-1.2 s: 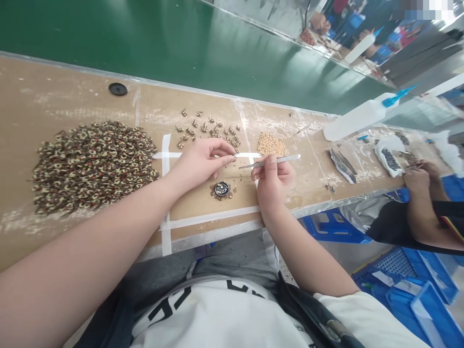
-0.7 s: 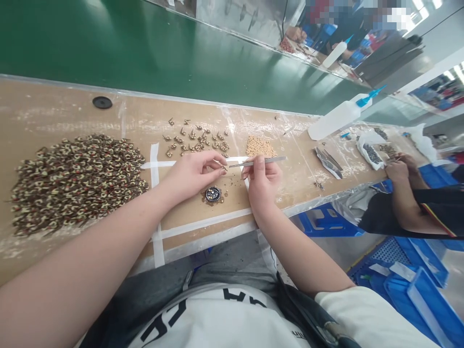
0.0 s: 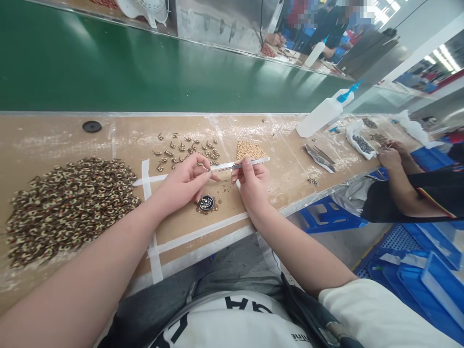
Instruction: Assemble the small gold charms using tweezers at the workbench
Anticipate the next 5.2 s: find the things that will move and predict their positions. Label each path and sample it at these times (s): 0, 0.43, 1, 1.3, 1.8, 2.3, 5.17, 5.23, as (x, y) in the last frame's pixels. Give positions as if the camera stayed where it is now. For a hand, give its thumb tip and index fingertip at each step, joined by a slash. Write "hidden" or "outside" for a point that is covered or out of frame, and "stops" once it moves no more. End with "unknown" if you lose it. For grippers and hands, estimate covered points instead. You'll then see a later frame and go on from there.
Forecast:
right hand: (244, 156)/(235, 166) (243, 155)/(233, 167) (240, 154)/(232, 168) (240, 154)/(232, 168) (240, 153)/(232, 168) (239, 154)/(231, 169) (224, 146)/(224, 164) (228, 147)/(226, 165)

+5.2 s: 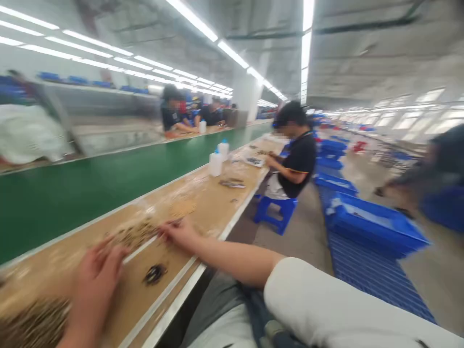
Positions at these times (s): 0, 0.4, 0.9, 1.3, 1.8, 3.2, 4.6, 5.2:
metal tweezers: (168, 225) (180, 240) (178, 240) (167, 226) (169, 225) (168, 230) (163, 234) (156, 255)
right hand: (153, 225)/(162, 235) (170, 245)/(176, 246) (166, 246)/(172, 248) (159, 223)/(163, 228) (158, 227)/(162, 231) (152, 236)/(154, 242) (154, 235)/(162, 247) (143, 265)/(162, 269)

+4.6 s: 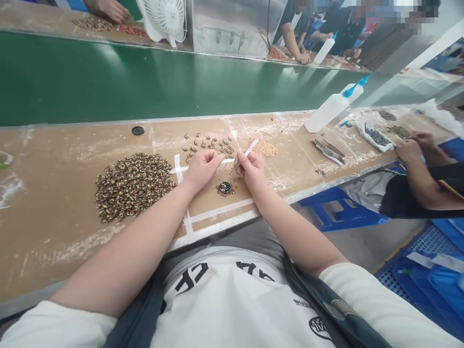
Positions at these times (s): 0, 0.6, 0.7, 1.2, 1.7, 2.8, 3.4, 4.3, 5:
metal tweezers: (245, 155) (232, 169) (233, 170) (244, 160) (251, 149) (249, 151) (247, 152) (249, 150) (247, 147)
left hand: (224, 157)/(210, 167) (224, 153)/(221, 154) (224, 152)/(221, 155) (225, 156)/(224, 155) (229, 166)/(232, 158) (229, 165)/(229, 157) (227, 164)/(225, 156) (227, 159)/(224, 149) (188, 129)/(178, 133)
right hand: (239, 150)/(237, 165) (223, 171)/(231, 184) (222, 172)/(232, 184) (238, 155)/(237, 172) (253, 139)/(244, 155) (251, 139)/(243, 155) (246, 141)/(241, 155) (252, 135)/(243, 150) (245, 136)/(236, 152)

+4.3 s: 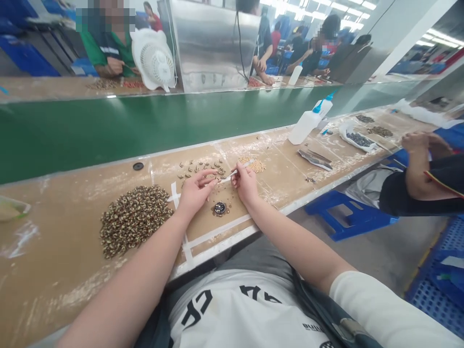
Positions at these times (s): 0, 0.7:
left hand: (219, 182)/(216, 173) (183, 160)/(175, 165)

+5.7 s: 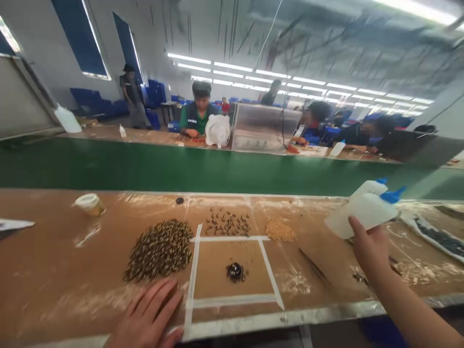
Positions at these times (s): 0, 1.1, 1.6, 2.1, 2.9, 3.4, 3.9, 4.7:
white squeeze bottle with blue nozzle: (361, 215) (284, 282) (282, 279) (281, 280) (342, 223) (352, 214) (360, 207) (360, 207)
right hand: (345, 218)/(351, 213) (293, 303)/(286, 274) (290, 299)/(284, 270) (290, 300)/(283, 270) (328, 227)/(339, 217) unknown

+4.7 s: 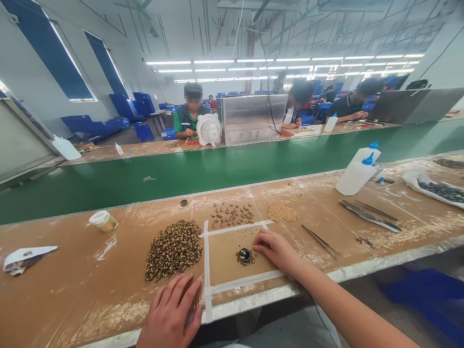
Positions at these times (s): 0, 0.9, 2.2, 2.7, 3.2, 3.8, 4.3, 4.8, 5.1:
left hand: (193, 301)/(199, 283) (193, 301)/(199, 282) (198, 309)/(199, 288) (205, 318)/(199, 295) (206, 319)/(201, 297) (219, 315)/(227, 319) (229, 271)/(250, 277) (222, 272)/(240, 270) (219, 272)/(235, 269)
right hand: (255, 246)/(257, 251) (249, 246)/(249, 248) (246, 246)/(249, 253) unknown

